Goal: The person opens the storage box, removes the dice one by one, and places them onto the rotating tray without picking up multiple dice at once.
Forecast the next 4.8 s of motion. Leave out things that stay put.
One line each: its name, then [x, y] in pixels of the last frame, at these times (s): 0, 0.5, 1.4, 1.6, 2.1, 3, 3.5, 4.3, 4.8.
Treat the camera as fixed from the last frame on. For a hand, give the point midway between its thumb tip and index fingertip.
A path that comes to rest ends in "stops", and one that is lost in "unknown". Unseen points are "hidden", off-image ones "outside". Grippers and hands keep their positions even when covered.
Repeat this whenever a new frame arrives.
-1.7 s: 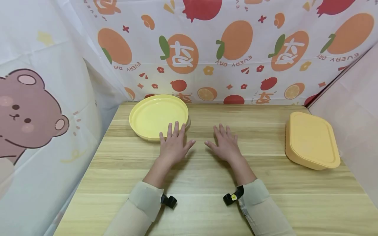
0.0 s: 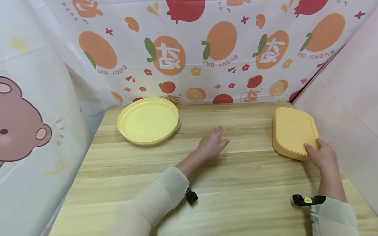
orange storage box: [294, 136] [254, 129] [214, 124] [211, 123] [208, 121] stops
orange box lid: [297, 131] [255, 124] [214, 119] [211, 118] [208, 117] [209, 116] [209, 114] [243, 110] [249, 118]
left hand: [216, 133] [215, 135] [198, 137] [195, 136] [190, 133] [189, 132] [188, 130] [194, 137] [193, 137]
right hand: [304, 140] [263, 131] [219, 124] [216, 123] [207, 125] [192, 137] [194, 133] [253, 116] [264, 128]

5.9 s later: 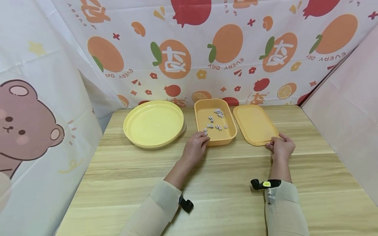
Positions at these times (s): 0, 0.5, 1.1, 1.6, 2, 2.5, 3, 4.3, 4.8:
small white die: [206, 133] [206, 133] [206, 133] [206, 133] [206, 133] [206, 133] [206, 133] [204, 131] [203, 123]
left hand: [199, 140] [199, 140] [199, 141] [198, 140] [176, 134] [131, 134] [131, 144] stops
right hand: [266, 136] [261, 132] [227, 126] [209, 138] [210, 138] [210, 137] [208, 138] [195, 137] [192, 125]

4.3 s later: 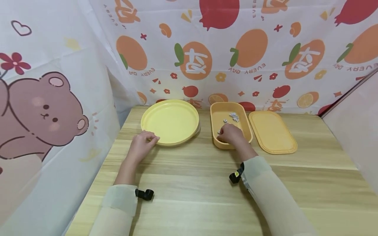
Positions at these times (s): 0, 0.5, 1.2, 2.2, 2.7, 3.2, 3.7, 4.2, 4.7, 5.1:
small white die: [219, 134] [219, 125] [178, 134] [169, 141] stops
small white die: [220, 133] [220, 133] [220, 133] hidden hidden [220, 132] [220, 124] [192, 124] [188, 129] [185, 133]
right hand: [210, 138] [208, 126] [166, 135] [181, 124] [208, 126] [209, 133] [209, 124] [181, 124] [168, 134] [169, 134]

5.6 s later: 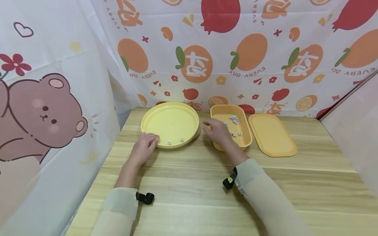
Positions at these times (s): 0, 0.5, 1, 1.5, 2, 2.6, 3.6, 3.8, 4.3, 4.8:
small white die: [223, 132] [223, 132] [223, 132] [222, 130] [200, 127] hidden [173, 142] stops
right hand: [193, 125] [213, 129] [211, 134] [210, 131] [189, 126] [169, 137] [187, 127] [200, 122] [214, 132] [214, 133]

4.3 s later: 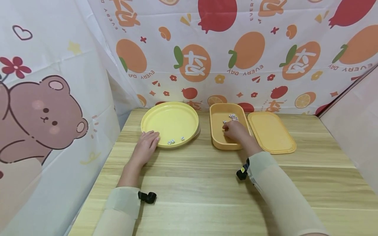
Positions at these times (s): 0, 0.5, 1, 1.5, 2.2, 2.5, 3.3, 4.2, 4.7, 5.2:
small white die: [224, 130] [224, 131] [221, 121] [191, 128] [181, 135] [169, 136] stops
small white die: [231, 131] [231, 131] [231, 131] [231, 131] [231, 131] [231, 131] [231, 131] [230, 130] [227, 124] [196, 125]
right hand: [214, 131] [213, 132] [207, 120] [179, 128] [169, 136] [169, 136] [181, 129] [220, 132] [215, 125] [185, 125]

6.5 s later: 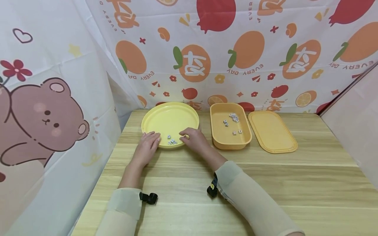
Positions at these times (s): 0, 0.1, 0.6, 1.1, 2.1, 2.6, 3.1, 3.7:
small white die: [234, 133] [234, 133] [234, 133] [233, 131] [231, 128] [205, 122] [190, 131] hidden
right hand: [169, 137] [169, 137] [178, 132] [209, 121] [221, 128] [193, 122] [176, 132] [176, 131]

